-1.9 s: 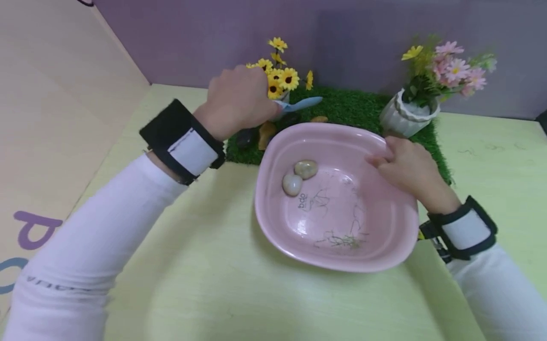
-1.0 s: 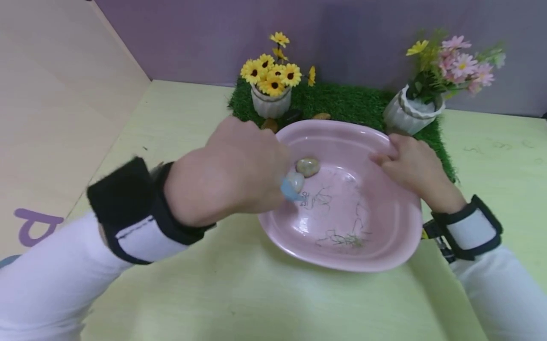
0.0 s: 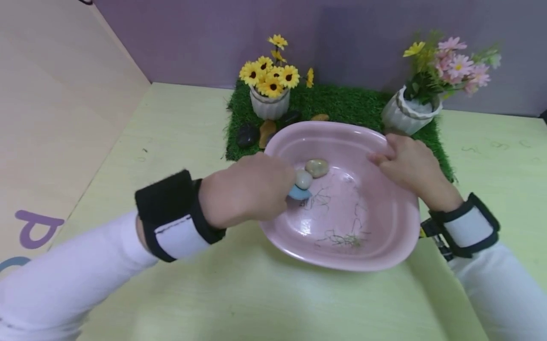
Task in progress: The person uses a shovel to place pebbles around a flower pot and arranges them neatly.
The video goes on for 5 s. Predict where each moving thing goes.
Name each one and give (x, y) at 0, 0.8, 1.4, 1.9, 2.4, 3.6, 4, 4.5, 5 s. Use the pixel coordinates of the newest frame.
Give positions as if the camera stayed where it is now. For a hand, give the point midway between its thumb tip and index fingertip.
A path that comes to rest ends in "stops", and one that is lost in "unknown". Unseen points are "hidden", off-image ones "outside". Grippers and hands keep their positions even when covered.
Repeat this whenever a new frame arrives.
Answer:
small blue plastic shovel: (297, 193) (330, 178) (332, 185) (337, 208) (332, 217) (342, 214) (345, 213) (352, 210) (359, 201)
whitish oval pebble: (303, 179) (364, 193) (365, 199) (363, 234) (346, 240) (360, 235) (364, 234) (360, 226) (365, 217)
tan glossy pebble: (317, 168) (348, 177) (355, 182) (361, 214) (361, 229) (378, 226) (382, 225) (390, 224) (399, 215)
left hand: (287, 201) (305, 187) (307, 191) (309, 200) (306, 202) (311, 205) (315, 203) (323, 204) (327, 191)

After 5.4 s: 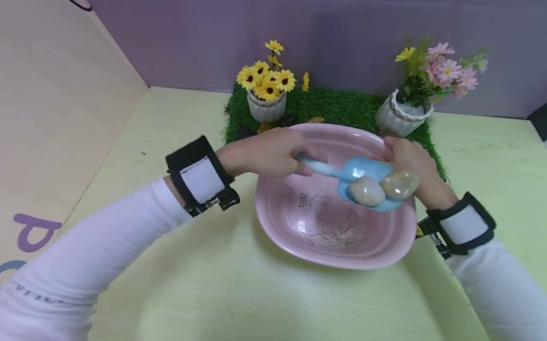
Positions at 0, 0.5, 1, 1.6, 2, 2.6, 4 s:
small blue plastic shovel: (357, 177) (351, 141) (337, 107) (320, 93) (312, 92) (303, 100) (299, 118)
whitish oval pebble: (367, 191) (364, 154) (352, 114) (337, 96) (327, 96) (317, 102) hidden
tan glossy pebble: (400, 184) (395, 141) (375, 96) (354, 78) (342, 80) (329, 89) (323, 117)
left hand: (322, 171) (315, 143) (304, 120) (294, 109) (289, 110) (283, 112) (282, 132)

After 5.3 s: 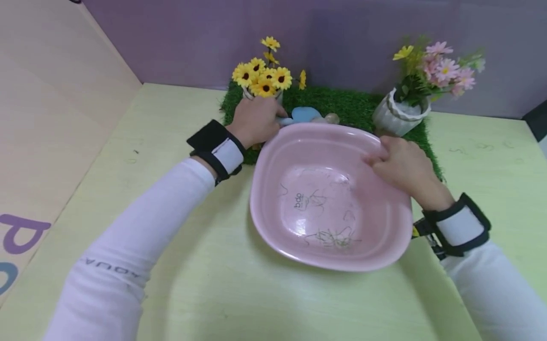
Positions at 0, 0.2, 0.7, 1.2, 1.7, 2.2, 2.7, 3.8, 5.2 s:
small blue plastic shovel: (302, 116) (303, 115) (302, 109) (304, 107) (306, 105) (306, 103) (303, 94) (314, 55) (200, 26)
left hand: (286, 119) (286, 118) (281, 118) (284, 112) (285, 106) (285, 102) (286, 96) (283, 71) (184, 54)

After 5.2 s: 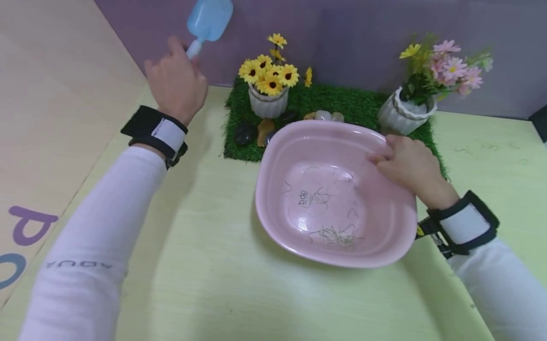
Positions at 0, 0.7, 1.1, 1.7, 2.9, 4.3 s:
small blue plastic shovel: (208, 23) (177, 37) (172, 58) (182, 81) (185, 102) hidden
left hand: (191, 50) (162, 63) (156, 76) (165, 95) (173, 113) unknown

